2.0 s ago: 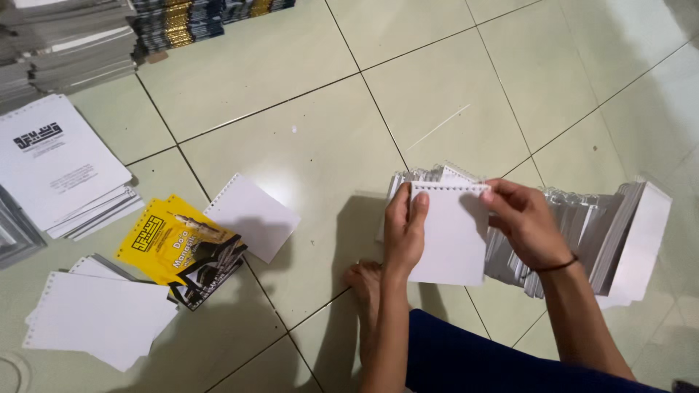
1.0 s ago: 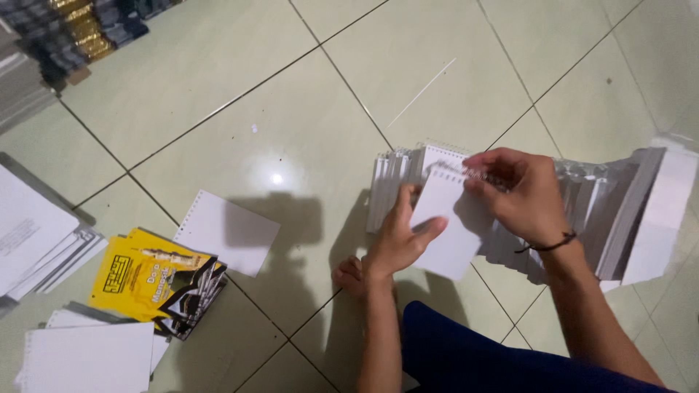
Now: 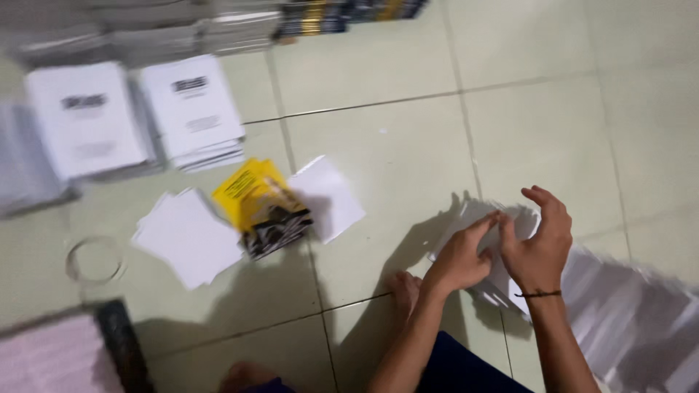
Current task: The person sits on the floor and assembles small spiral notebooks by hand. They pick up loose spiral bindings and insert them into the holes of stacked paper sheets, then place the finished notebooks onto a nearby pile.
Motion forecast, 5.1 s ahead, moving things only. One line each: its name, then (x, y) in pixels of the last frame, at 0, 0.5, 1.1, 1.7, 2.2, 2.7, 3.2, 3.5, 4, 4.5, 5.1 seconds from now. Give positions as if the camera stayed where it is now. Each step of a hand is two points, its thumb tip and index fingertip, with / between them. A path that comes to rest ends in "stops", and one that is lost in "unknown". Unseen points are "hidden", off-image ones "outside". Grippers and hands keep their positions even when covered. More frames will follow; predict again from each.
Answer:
bundle of printed punched pages: (191, 106) (191, 106) (191, 106) (197, 94) (207, 92) (212, 92) (217, 95) (210, 95) (200, 93) (201, 84) (199, 91)
left hand: (488, 255)/(501, 213) (266, 216)/(255, 198) (228, 246)/(225, 233) (226, 252)/(221, 235) (229, 248)/(227, 234) (233, 247)/(229, 231) (239, 236)/(234, 221) (221, 174)/(214, 166) (224, 161)/(216, 154) (231, 162)/(222, 156) (232, 164)/(221, 156)
right hand: (503, 218)/(524, 193) (287, 193)/(263, 167) (180, 159)/(156, 132) (241, 145)/(181, 140) (253, 133)/(189, 149) (257, 134)/(207, 153) (260, 139)/(207, 102) (248, 125)/(207, 109) (229, 120)/(201, 113) (230, 96)/(208, 100) (229, 115)/(208, 110)

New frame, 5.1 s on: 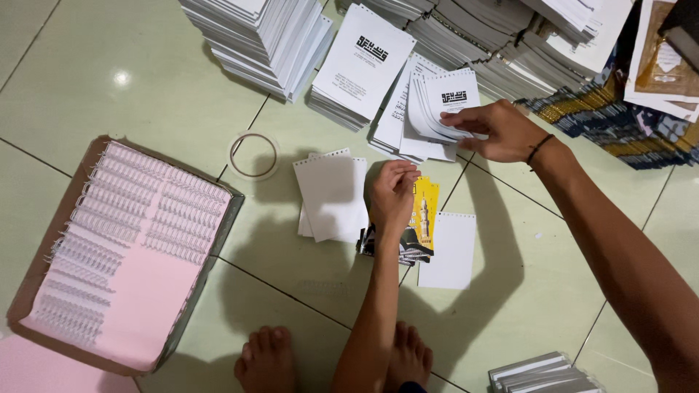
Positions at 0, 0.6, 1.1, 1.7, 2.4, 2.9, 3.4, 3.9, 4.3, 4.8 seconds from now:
bundle of printed punched pages: (446, 107) (446, 106) (445, 105) (445, 105) (449, 84) (529, 60) (563, 100) (564, 111) (527, 189) (536, 267)
left hand: (413, 175)/(409, 162) (405, 169)/(408, 162) (405, 169)/(408, 163) (412, 170)/(410, 163) (414, 159)/(413, 148) (468, 154)/(418, 89) (454, 144)/(439, 82) (455, 129)/(446, 61) (481, 168)/(477, 158) (525, 266)/(520, 254)
right hand: (460, 144)/(445, 127) (460, 146)/(445, 127) (459, 142)/(446, 122) (458, 147)/(447, 125) (484, 109)/(470, 95) (580, 78)/(585, 57) (610, 129)/(616, 106) (605, 144)/(614, 122) (514, 253)/(504, 228) (520, 283)/(541, 269)

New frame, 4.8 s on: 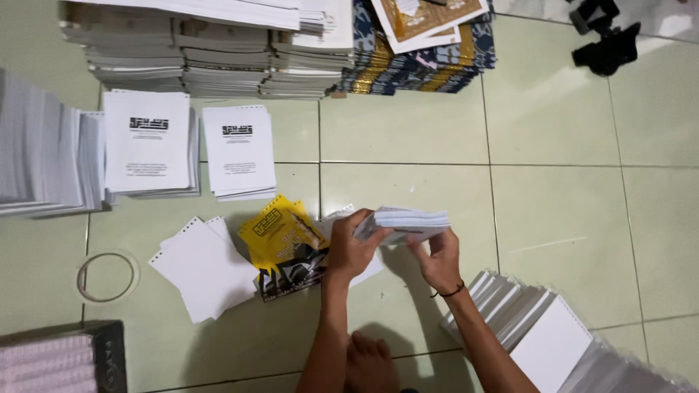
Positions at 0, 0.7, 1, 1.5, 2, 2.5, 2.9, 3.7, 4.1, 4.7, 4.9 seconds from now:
bundle of printed punched pages: (404, 224) (432, 255) (435, 255) (433, 244) (431, 250) (431, 250) (426, 250) (402, 243) (272, 265) (218, 291) (208, 300)
left hand: (392, 230)/(385, 222) (437, 263)/(418, 242) (429, 247)/(422, 238) (422, 235)/(416, 224) (416, 237)/(417, 225) (419, 236)/(426, 235) (421, 256)/(411, 240) (401, 241)/(382, 224) (275, 260)/(222, 265) (221, 292)/(188, 281) (206, 301)/(177, 290)
right hand: (409, 240)/(418, 219) (428, 260)/(449, 251) (437, 259)/(440, 245) (449, 243)/(433, 238) (422, 258)/(440, 248) (417, 253)/(434, 250) (418, 253)/(429, 248) (405, 244)/(411, 233) (349, 241)/(352, 227) (311, 248)/(319, 235) (310, 246)/(322, 248)

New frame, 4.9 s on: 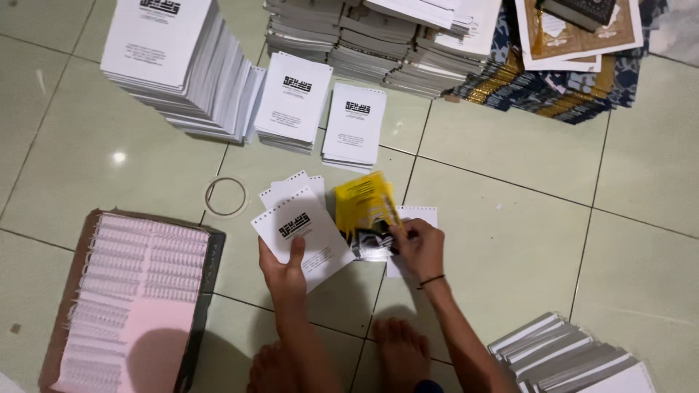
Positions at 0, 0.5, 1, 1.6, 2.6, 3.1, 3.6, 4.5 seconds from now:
bundle of printed punched pages: (303, 238) (299, 243) (266, 262) (240, 274) (265, 267) (320, 240) (470, 241) (481, 253)
yellow booklet cover: (368, 213) (341, 224) (258, 262) (232, 273) (253, 271) (296, 221) (484, 243) (510, 252)
blank white punched sheet: (286, 188) (286, 188) (286, 188) (292, 216) (305, 246) (325, 245) (465, 249) (480, 257)
left hand: (302, 238)/(282, 222) (301, 246)/(284, 229) (270, 260)/(250, 251) (241, 275)/(224, 274) (271, 261)/(257, 254) (315, 235)/(302, 220) (461, 249)/(451, 229) (478, 243)/(470, 242)
right hand: (388, 227)/(398, 233) (379, 238)/(385, 249) (311, 249)/(326, 251) (305, 232)/(318, 214) (333, 233)/(336, 247) (349, 240)/(362, 243) (458, 250)/(473, 242) (463, 255)/(479, 251)

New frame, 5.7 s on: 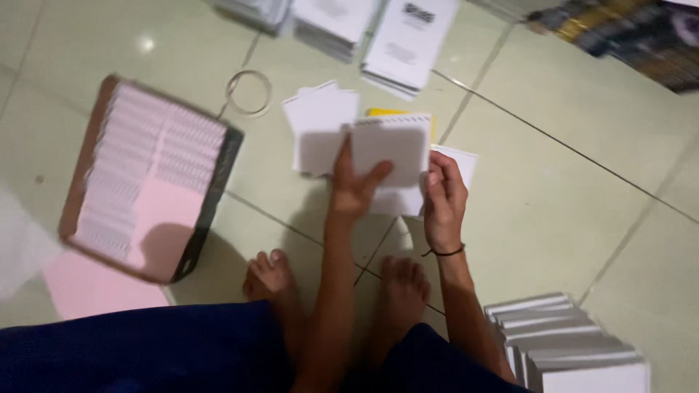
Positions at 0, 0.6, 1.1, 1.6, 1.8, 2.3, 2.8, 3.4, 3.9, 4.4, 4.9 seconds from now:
bundle of printed punched pages: (390, 164) (274, 152) (385, 128) (360, 162) (372, 163) (373, 169) (373, 181) (368, 193) (391, 188) (377, 186) (367, 180)
blank white punched sheet: (390, 166) (275, 154) (385, 132) (360, 166) (372, 166) (373, 172) (373, 184) (367, 197) (391, 191) (376, 189) (367, 184)
white wire spiral binding: hidden (333, 212) outside (321, 75) (324, 76) (353, 89) (359, 101) (371, 100) (380, 107) (375, 109) (370, 109)
left hand: (392, 161)/(366, 133) (279, 154)/(246, 131) (360, 129)/(339, 82) (351, 158)/(351, 119) (358, 161)/(350, 102) (353, 166)/(361, 125) (357, 184)/(366, 131) (354, 190)/(359, 132) (368, 183)/(372, 136) (365, 181)/(363, 137) (359, 173)/(356, 135)
right hand: (435, 173)/(429, 158) (327, 218)/(328, 214) (463, 30)/outside (307, 105)/(307, 62) (308, 106)/(314, 70) (330, 109)/(334, 88) (328, 131)/(337, 115) (329, 118)/(347, 133) (368, 126)/(382, 144) (359, 126)/(376, 123) (377, 128)/(389, 118)

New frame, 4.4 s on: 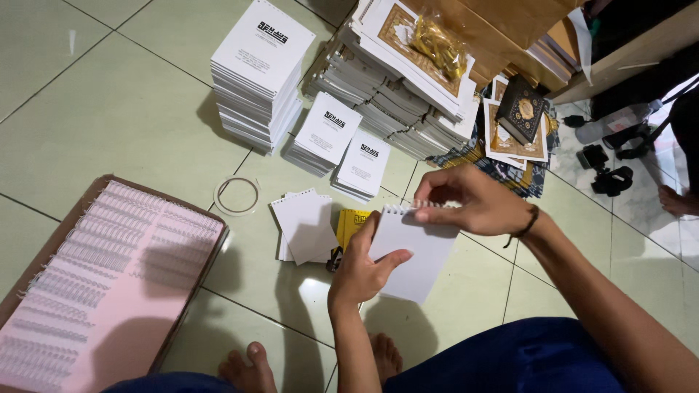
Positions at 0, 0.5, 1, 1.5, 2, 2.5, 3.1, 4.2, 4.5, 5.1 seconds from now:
bundle of printed punched pages: (413, 253) (404, 251) (395, 248) (391, 247) (392, 246) (396, 238) (399, 237) (398, 232) (390, 240) (387, 244)
blank white punched sheet: (413, 255) (404, 253) (395, 250) (391, 249) (392, 248) (396, 240) (399, 239) hidden hidden hidden
white wire spiral binding: (422, 207) (413, 207) (400, 204) (394, 200) (394, 198) (399, 195) (400, 197) (410, 230) (402, 240) (395, 254)
left hand: (408, 250)/(397, 224) (402, 245)/(390, 224) (394, 246)/(382, 220) (394, 245)/(379, 219) (396, 244)/(383, 215) (390, 238)/(372, 209) (398, 235)/(383, 205) (399, 236)/(401, 222) (397, 235)/(403, 223) (396, 229)/(409, 224)
right hand: (416, 216)/(417, 215) (421, 217)/(423, 212) (427, 208)/(429, 211) (425, 205)/(425, 206) (424, 207)/(424, 202) (427, 204)/(428, 196) (425, 209)/(427, 200) (393, 242)/(393, 231) (390, 249)/(390, 247) (390, 257)/(395, 258)

